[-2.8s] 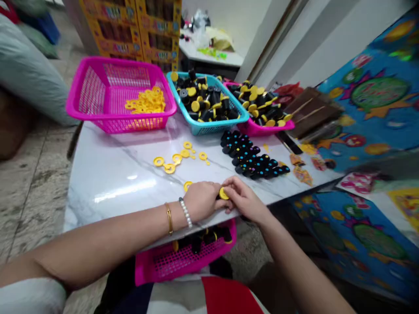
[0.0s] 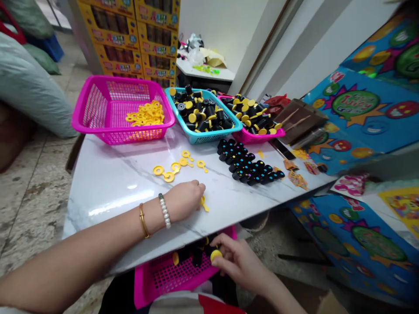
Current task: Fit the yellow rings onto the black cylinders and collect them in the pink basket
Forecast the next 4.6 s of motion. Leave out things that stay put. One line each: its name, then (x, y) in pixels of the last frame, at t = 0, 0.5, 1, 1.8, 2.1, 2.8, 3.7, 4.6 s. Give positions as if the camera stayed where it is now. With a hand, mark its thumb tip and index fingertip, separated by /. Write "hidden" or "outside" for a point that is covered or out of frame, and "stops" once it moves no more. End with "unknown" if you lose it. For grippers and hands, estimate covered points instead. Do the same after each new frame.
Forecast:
yellow ring: (203, 201) (247, 196) (245, 205) (225, 195) (222, 195) (222, 198) (223, 196) (223, 200)
black cylinder: hidden hidden (237, 173) (218, 197) (219, 195) (220, 200) (222, 201) (218, 203)
left hand: (196, 206)/(199, 198) (243, 191)/(237, 200) (244, 177)/(236, 173) (224, 204)/(219, 198) (225, 202)/(218, 197) (221, 203)/(218, 195) (226, 192)/(220, 200) (231, 210)/(226, 208)
right hand: (214, 263)/(212, 255) (241, 197)/(236, 201) (241, 211)/(241, 206) (226, 191)/(226, 193) (224, 190)/(227, 192) (225, 190)/(228, 195) (225, 190)/(228, 194) (222, 200)/(219, 192)

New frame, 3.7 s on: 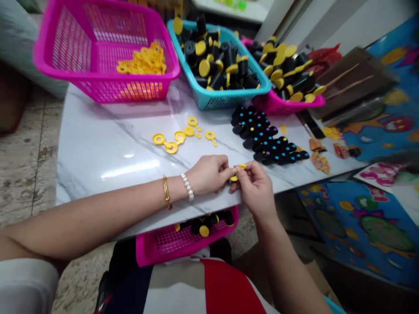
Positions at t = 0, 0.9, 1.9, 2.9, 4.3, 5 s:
yellow ring: (189, 132) (189, 132) (256, 156) (230, 151) (245, 169) (245, 174)
yellow ring: (180, 137) (180, 137) (244, 165) (218, 152) (210, 146) (210, 146)
left hand: (237, 171)/(228, 178) (240, 191)/(234, 188) (254, 173)/(246, 168) (222, 157)/(217, 152) (243, 181)/(240, 173) (253, 181)/(241, 179)
right hand: (236, 168)/(239, 173) (232, 179)/(228, 169) (267, 198)/(260, 184) (242, 166)/(233, 154) (253, 166)/(251, 165) (251, 165)/(254, 170)

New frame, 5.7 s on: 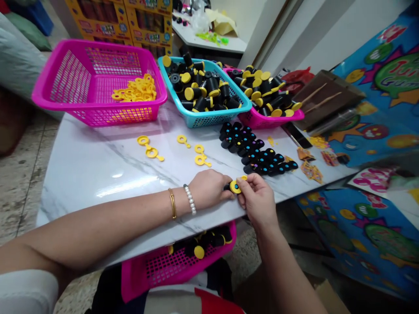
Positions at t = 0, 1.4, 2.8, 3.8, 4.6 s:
yellow ring: (200, 160) (200, 160) (248, 205) (249, 199) (238, 189)
left hand: (234, 195)/(227, 190) (241, 200)/(238, 194) (253, 212)/(244, 212) (237, 190)/(234, 179) (237, 196)/(236, 190)
right hand: (238, 178)/(244, 184) (250, 181)/(246, 188) (250, 210)/(250, 200) (256, 199)/(248, 192) (240, 181)/(238, 182)

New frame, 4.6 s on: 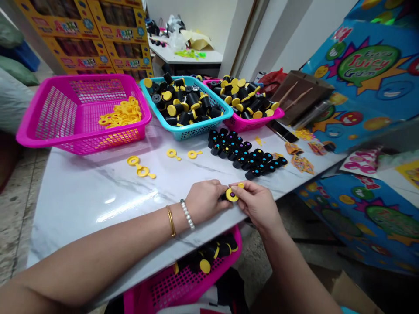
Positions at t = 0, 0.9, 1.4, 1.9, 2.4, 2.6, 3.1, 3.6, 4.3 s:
pink basket of capped cylinders: (183, 276) (183, 276) (183, 276) (183, 276) (181, 283) (182, 281) (193, 298) stops
yellow ring: (232, 194) (232, 196) (229, 197) (236, 196) (228, 202) (228, 205) (231, 213) (223, 248) hidden
black cylinder: (226, 195) (228, 200) (225, 202) (231, 202) (225, 208) (225, 211) (229, 219) (219, 253) hidden
left hand: (231, 203)/(230, 196) (233, 194)/(237, 201) (219, 173)/(230, 190) (237, 197)/(234, 200) (234, 210)/(235, 210) (231, 211)/(233, 212) (238, 217)/(235, 220) (220, 195)/(219, 192) (215, 158)/(212, 151)
right hand: (231, 187)/(230, 188) (245, 181)/(235, 189) (228, 194)/(226, 192) (262, 205)/(253, 201) (236, 242)/(238, 234) (230, 255)/(231, 246) (236, 261)/(236, 258) (217, 253)/(214, 235) (230, 225)/(225, 221)

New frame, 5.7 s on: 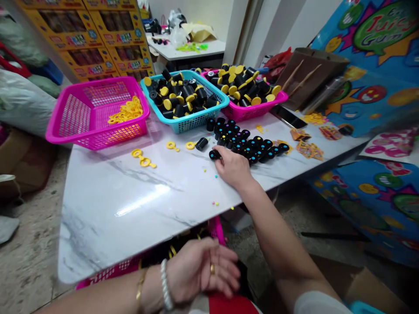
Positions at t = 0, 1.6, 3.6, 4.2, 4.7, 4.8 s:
black cylinder: (214, 155) (235, 228) (219, 225) (220, 224) (196, 196) (195, 190)
left hand: (221, 237)/(234, 253) (226, 203)/(233, 201) (223, 214)/(223, 221) (218, 206)/(229, 217) (194, 202)/(203, 192) (195, 197)/(200, 188)
right hand: (220, 161)/(214, 149) (236, 231)/(234, 223) (219, 216)/(216, 219) (227, 224)/(220, 215) (214, 199)/(210, 186) (217, 188)/(211, 182)

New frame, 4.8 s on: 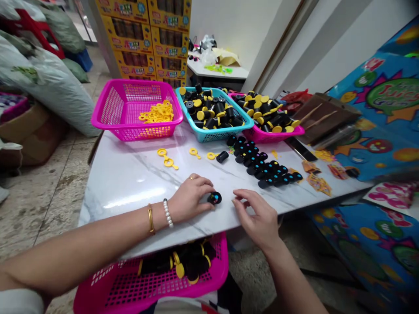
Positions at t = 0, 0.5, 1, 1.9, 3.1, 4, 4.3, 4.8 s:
black cylinder: (215, 198) (196, 174) (197, 169) (195, 163) (204, 157) (206, 178) stops
black cylinder: (222, 157) (220, 157) (239, 169) (246, 188) (267, 205) (246, 193) (217, 192) (218, 194)
left hand: (215, 205)/(219, 197) (196, 180)/(196, 175) (195, 174)/(198, 167) (199, 169)/(199, 154) (209, 161)/(207, 154) (212, 192)/(211, 171) (153, 137)/(144, 116) (137, 138)/(130, 126)
right hand: (238, 201)/(233, 193) (225, 161)/(215, 158) (237, 174)/(247, 155) (247, 189)/(248, 178) (266, 200)/(271, 193) (243, 193)/(246, 185) (216, 198)/(220, 189) (241, 199)/(244, 190)

